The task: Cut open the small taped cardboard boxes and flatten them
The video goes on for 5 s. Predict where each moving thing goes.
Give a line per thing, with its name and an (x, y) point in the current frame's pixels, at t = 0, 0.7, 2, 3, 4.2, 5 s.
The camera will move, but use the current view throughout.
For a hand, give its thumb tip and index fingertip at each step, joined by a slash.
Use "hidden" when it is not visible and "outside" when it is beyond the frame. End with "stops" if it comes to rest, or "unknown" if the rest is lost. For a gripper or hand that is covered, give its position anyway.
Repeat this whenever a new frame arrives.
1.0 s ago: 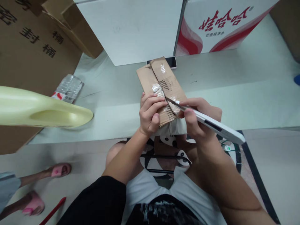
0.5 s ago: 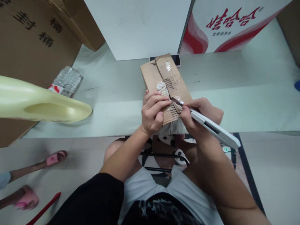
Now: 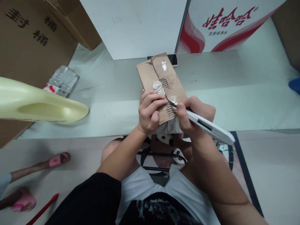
small brown cardboard box: (162, 86) (162, 85) (171, 87) (170, 78) (156, 96) (156, 78)
white utility knife: (204, 124) (222, 109) hidden (178, 109) stops
left hand: (158, 113)/(168, 103) (152, 106)/(157, 88) (135, 87)/(139, 83) (139, 87)/(141, 75) unknown
right hand: (180, 104)/(180, 115) (214, 95)/(207, 92) (178, 110)/(182, 96) (183, 97)/(190, 87) (201, 90)/(195, 94) (188, 94)/(188, 93)

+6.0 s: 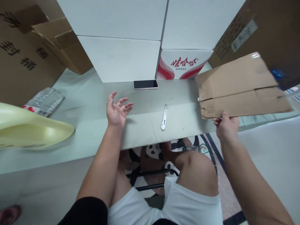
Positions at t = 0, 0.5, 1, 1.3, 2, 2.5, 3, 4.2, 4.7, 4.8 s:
small brown cardboard box: (240, 88) (216, 66) stops
small brown cardboard box: (66, 47) (66, 47) (66, 47) (66, 47) (62, 53) (135, 104) (139, 108) (142, 102) (154, 99) (157, 101)
left hand: (112, 97)/(116, 92) (118, 93)/(121, 92) (112, 98)/(114, 101) (111, 103)/(104, 112) (76, 100)/(84, 115) (44, 117)/(52, 114) (83, 104)/(111, 105) (111, 98)/(113, 94) (139, 105)/(144, 109) (142, 110)/(145, 113)
right hand: (220, 106)/(221, 112) (213, 79)/(217, 75) (173, 91)/(171, 88) (119, 89)/(115, 86) (56, 66)/(55, 65) (138, 105)/(141, 103) (158, 116)/(172, 96) (176, 110)/(173, 104) (169, 126)/(171, 106) (172, 122)/(171, 107)

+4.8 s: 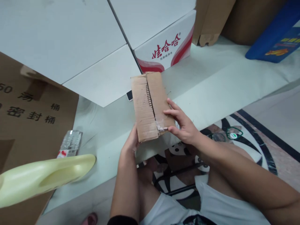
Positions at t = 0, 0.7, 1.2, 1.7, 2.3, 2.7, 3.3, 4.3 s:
small brown cardboard box: (151, 106) (147, 109) (142, 109) (148, 109) (149, 108) stops
white utility knife: (177, 124) (177, 124) (177, 114) (178, 107) (185, 141) (181, 138) (188, 136) (192, 134)
left hand: (141, 121)/(146, 120) (134, 132)/(134, 117) (136, 128)/(136, 119) (152, 133)/(140, 116) (159, 132)/(146, 116) (159, 132)/(146, 117) (157, 134)/(146, 116) (149, 132)/(141, 115)
right hand: (166, 130)/(161, 112) (161, 132)/(153, 116) (171, 124)/(172, 117) (179, 111)/(175, 101) (172, 139)/(168, 130) (167, 135)/(163, 131) (171, 131)/(168, 128) (180, 132)/(171, 121)

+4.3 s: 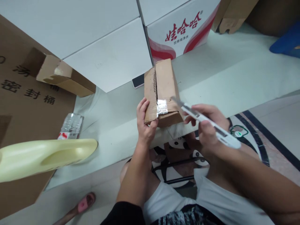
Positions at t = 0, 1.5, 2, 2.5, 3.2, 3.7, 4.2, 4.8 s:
small brown cardboard box: (162, 94) hidden hidden (155, 96) (159, 96) (165, 102) (159, 107) (149, 97)
white utility knife: (209, 124) (192, 104) (197, 103) (190, 99) hidden hidden hidden hidden
right hand: (197, 121)/(187, 108) (184, 103)/(184, 98) (186, 98)/(190, 97) (192, 104)/(186, 94) (176, 109)/(183, 94) (201, 91)/(191, 93) (204, 89)/(192, 92) (187, 105)/(183, 105)

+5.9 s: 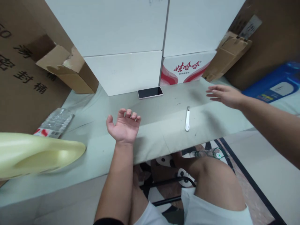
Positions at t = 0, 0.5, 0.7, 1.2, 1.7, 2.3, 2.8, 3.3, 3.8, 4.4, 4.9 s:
small brown cardboard box: (70, 70) (70, 70) (70, 70) (74, 84) (143, 130) (157, 126) (162, 118) (162, 124) (153, 107) (170, 114) (166, 114)
left hand: (105, 112)/(122, 112) (84, 122)/(100, 135) (66, 124)/(91, 139) (68, 128)/(89, 142) (91, 122)/(94, 113) unknown
right hand: (210, 92)/(208, 91) (132, 107)/(126, 107) (94, 95)/(89, 94) (78, 89)/(78, 91) (181, 130)/(177, 136) (187, 143)/(188, 138) (183, 132)/(201, 110) (187, 134)/(177, 122) (185, 129)/(169, 125) (190, 130)/(179, 123) (184, 133)/(174, 124)

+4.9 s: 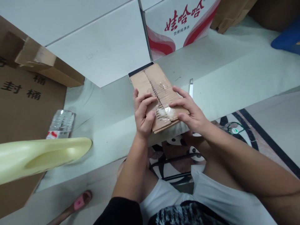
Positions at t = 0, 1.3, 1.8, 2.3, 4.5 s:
small brown cardboard box: (156, 96) (161, 91) (160, 88) (161, 89) (161, 84)
white utility knife: (191, 88) (198, 76) (211, 117) (203, 125) (218, 91)
left hand: (155, 112)/(157, 100) (173, 119)/(170, 105) (176, 116)/(171, 107) (174, 117)/(170, 107) (162, 113)/(144, 89)
right hand: (177, 117)/(167, 107) (180, 95)/(188, 77) (205, 116)/(199, 114) (193, 123)/(187, 124) (198, 109)/(195, 102)

